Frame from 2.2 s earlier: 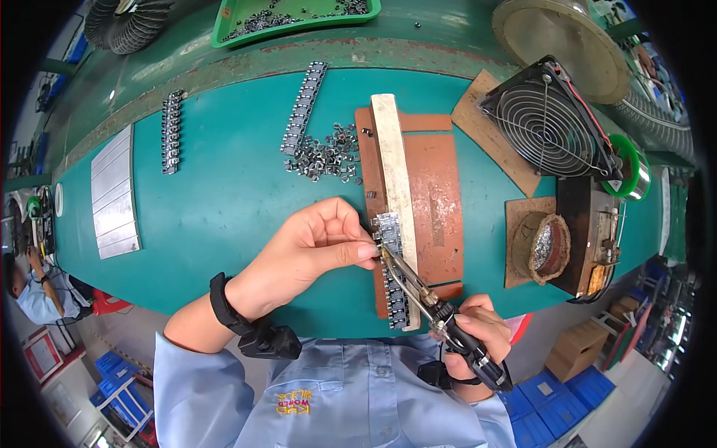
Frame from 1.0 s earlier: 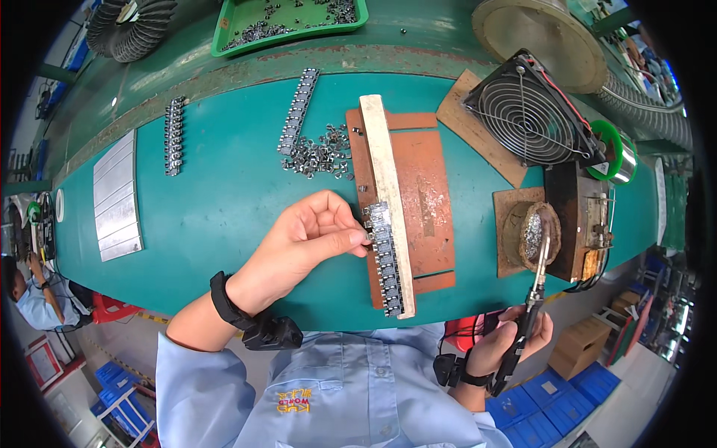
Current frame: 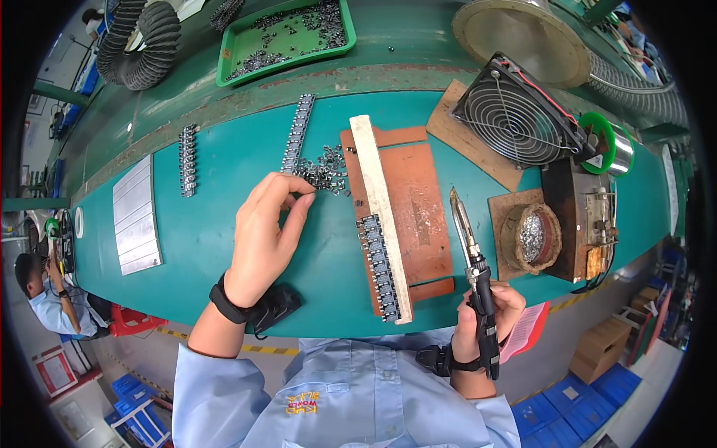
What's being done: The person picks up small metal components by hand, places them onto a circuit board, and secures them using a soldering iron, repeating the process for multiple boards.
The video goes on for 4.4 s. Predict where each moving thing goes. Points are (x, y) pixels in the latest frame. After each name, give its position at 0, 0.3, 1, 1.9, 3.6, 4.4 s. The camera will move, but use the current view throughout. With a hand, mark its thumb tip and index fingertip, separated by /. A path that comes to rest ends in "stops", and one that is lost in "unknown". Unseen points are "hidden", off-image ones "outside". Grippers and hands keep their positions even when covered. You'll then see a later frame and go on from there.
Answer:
black-handled soldering iron: (478, 274) (478, 276) (476, 277) (444, 326) (438, 319) (501, 291)
small metal component: (315, 193) (334, 215) (366, 260) (371, 261) (371, 259) hidden
left hand: (306, 204)/(305, 193) (325, 224)/(324, 216) (360, 260)/(351, 245) (359, 259)/(350, 248) (362, 259)/(349, 251) (334, 234)/(330, 227)
right hand: (460, 309)/(496, 287) (457, 311)/(494, 287) (455, 316)/(493, 289) (439, 363)/(467, 330) (432, 357)/(455, 323) (489, 320)/(517, 293)

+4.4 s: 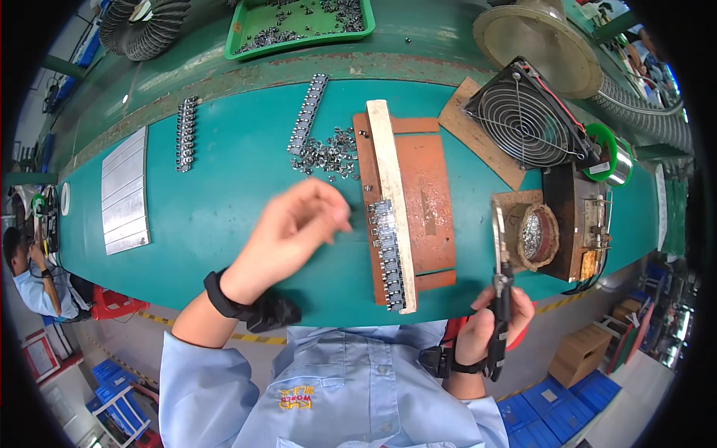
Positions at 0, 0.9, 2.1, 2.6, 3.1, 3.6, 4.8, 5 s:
black-handled soldering iron: (502, 286) (483, 267) (481, 265) (484, 275) (443, 325) (443, 319) (442, 319) (487, 316)
small metal component: hidden (360, 253) (371, 259) (372, 260) (379, 260) (380, 258) (381, 258) hidden
left hand: (340, 219)/(335, 211) (349, 252)/(349, 244) (363, 258)/(357, 238) (364, 256)/(359, 235) (369, 258)/(360, 235) (371, 256)/(359, 240) (372, 258)/(358, 243) unknown
right hand: (490, 313)/(517, 288) (465, 297)/(495, 273) (460, 302)/(494, 274) (465, 317)/(495, 287) (439, 366)/(462, 330) (439, 364)/(463, 323) (436, 357)/(459, 324) (463, 350)/(494, 321)

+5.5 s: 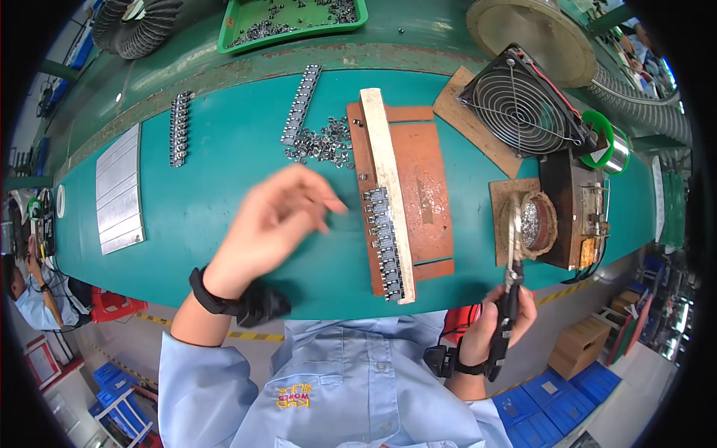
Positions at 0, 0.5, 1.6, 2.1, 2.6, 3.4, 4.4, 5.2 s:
black-handled soldering iron: (512, 282) (480, 253) (478, 254) (479, 254) (470, 277) (452, 317) (443, 318) (442, 317)
small metal component: hidden (308, 168) (366, 260) (371, 257) (370, 256) (376, 254) stops
left hand: (325, 221)/(329, 204) (291, 173)/(294, 164) (357, 257)/(353, 238) (363, 258)/(355, 236) (363, 256)/(355, 238) (363, 254)/(358, 240) (365, 254)/(351, 247) (366, 254)/(350, 247)
right hand: (491, 305)/(522, 288) (462, 283)/(490, 261) (456, 287)/(490, 264) (456, 288)/(490, 264) unknown

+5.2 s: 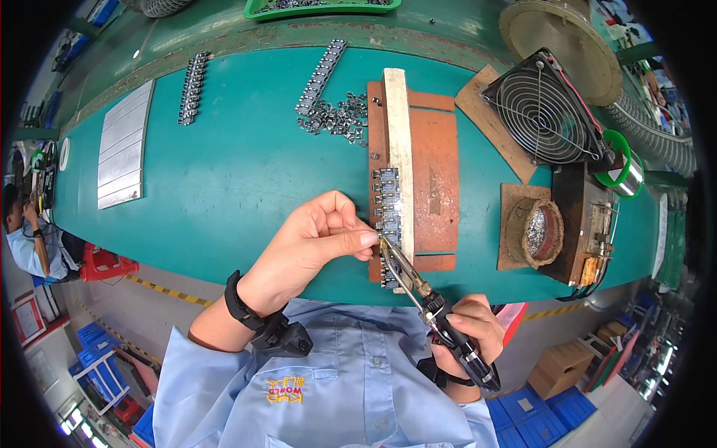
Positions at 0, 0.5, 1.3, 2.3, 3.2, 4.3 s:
black-handled soldering iron: (437, 312) (481, 302) (436, 309) (477, 307) (490, 261) (489, 261)
left hand: (368, 235)/(353, 225) (367, 235)/(355, 227) (372, 234)/(372, 244) (370, 233)/(370, 245) (308, 139)/(311, 123) (324, 175)/(321, 162)
right hand: (427, 350)/(453, 315) (459, 338)/(490, 311) (427, 343)/(450, 314) (457, 337)/(484, 314) (466, 286)/(497, 268) (469, 286)/(498, 266)

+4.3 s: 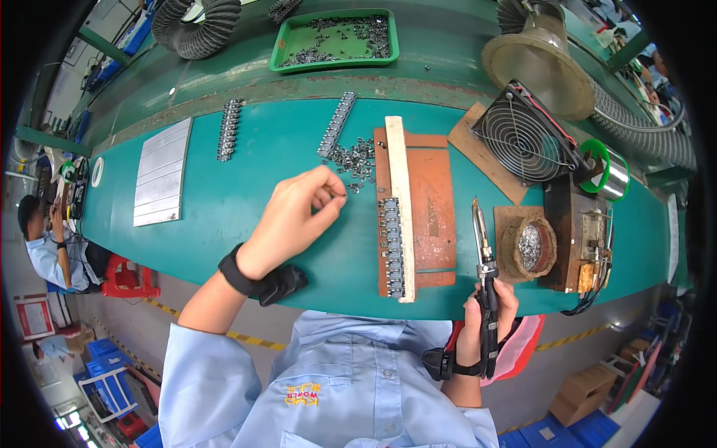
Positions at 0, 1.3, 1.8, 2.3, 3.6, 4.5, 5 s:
black-handled soldering iron: (487, 277) (486, 278) (486, 283) (443, 329) (445, 329) (495, 279) (491, 269)
small metal component: (345, 197) (383, 268) (384, 267) (387, 267) (388, 266) hidden hidden
left hand: (341, 206)/(339, 195) (376, 266)/(373, 262) (377, 265)/(372, 257) (380, 266)/(373, 255) (382, 266)/(373, 257) (174, 444)/outside (127, 426)/outside
right hand: (470, 301)/(495, 281) (463, 304)/(492, 285) (463, 313)/(491, 291) (435, 365)/(456, 334) (439, 366)/(459, 330) (475, 299)/(500, 280) (478, 290)/(500, 270)

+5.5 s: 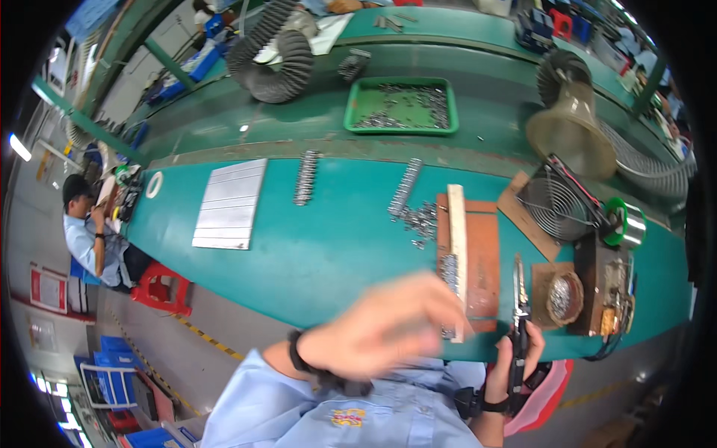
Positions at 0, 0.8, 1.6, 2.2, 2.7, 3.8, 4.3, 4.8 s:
black-handled soldering iron: (521, 320) (515, 322) (515, 321) (516, 322) (514, 322) (483, 377) stops
small metal component: hidden (418, 243) (412, 297) (427, 320) (437, 321) stops
left hand: (445, 344)/(454, 326) (410, 248)/(409, 241) (405, 296)/(412, 297) (418, 318)/(423, 314) (432, 318)/(431, 306) stops
right hand: (505, 340)/(528, 323) (497, 343)/(521, 326) (497, 343)/(520, 325) (497, 344)/(521, 326) (493, 346)/(520, 327) (475, 410)/(497, 378) (473, 400)/(492, 373) (477, 402)/(495, 372)

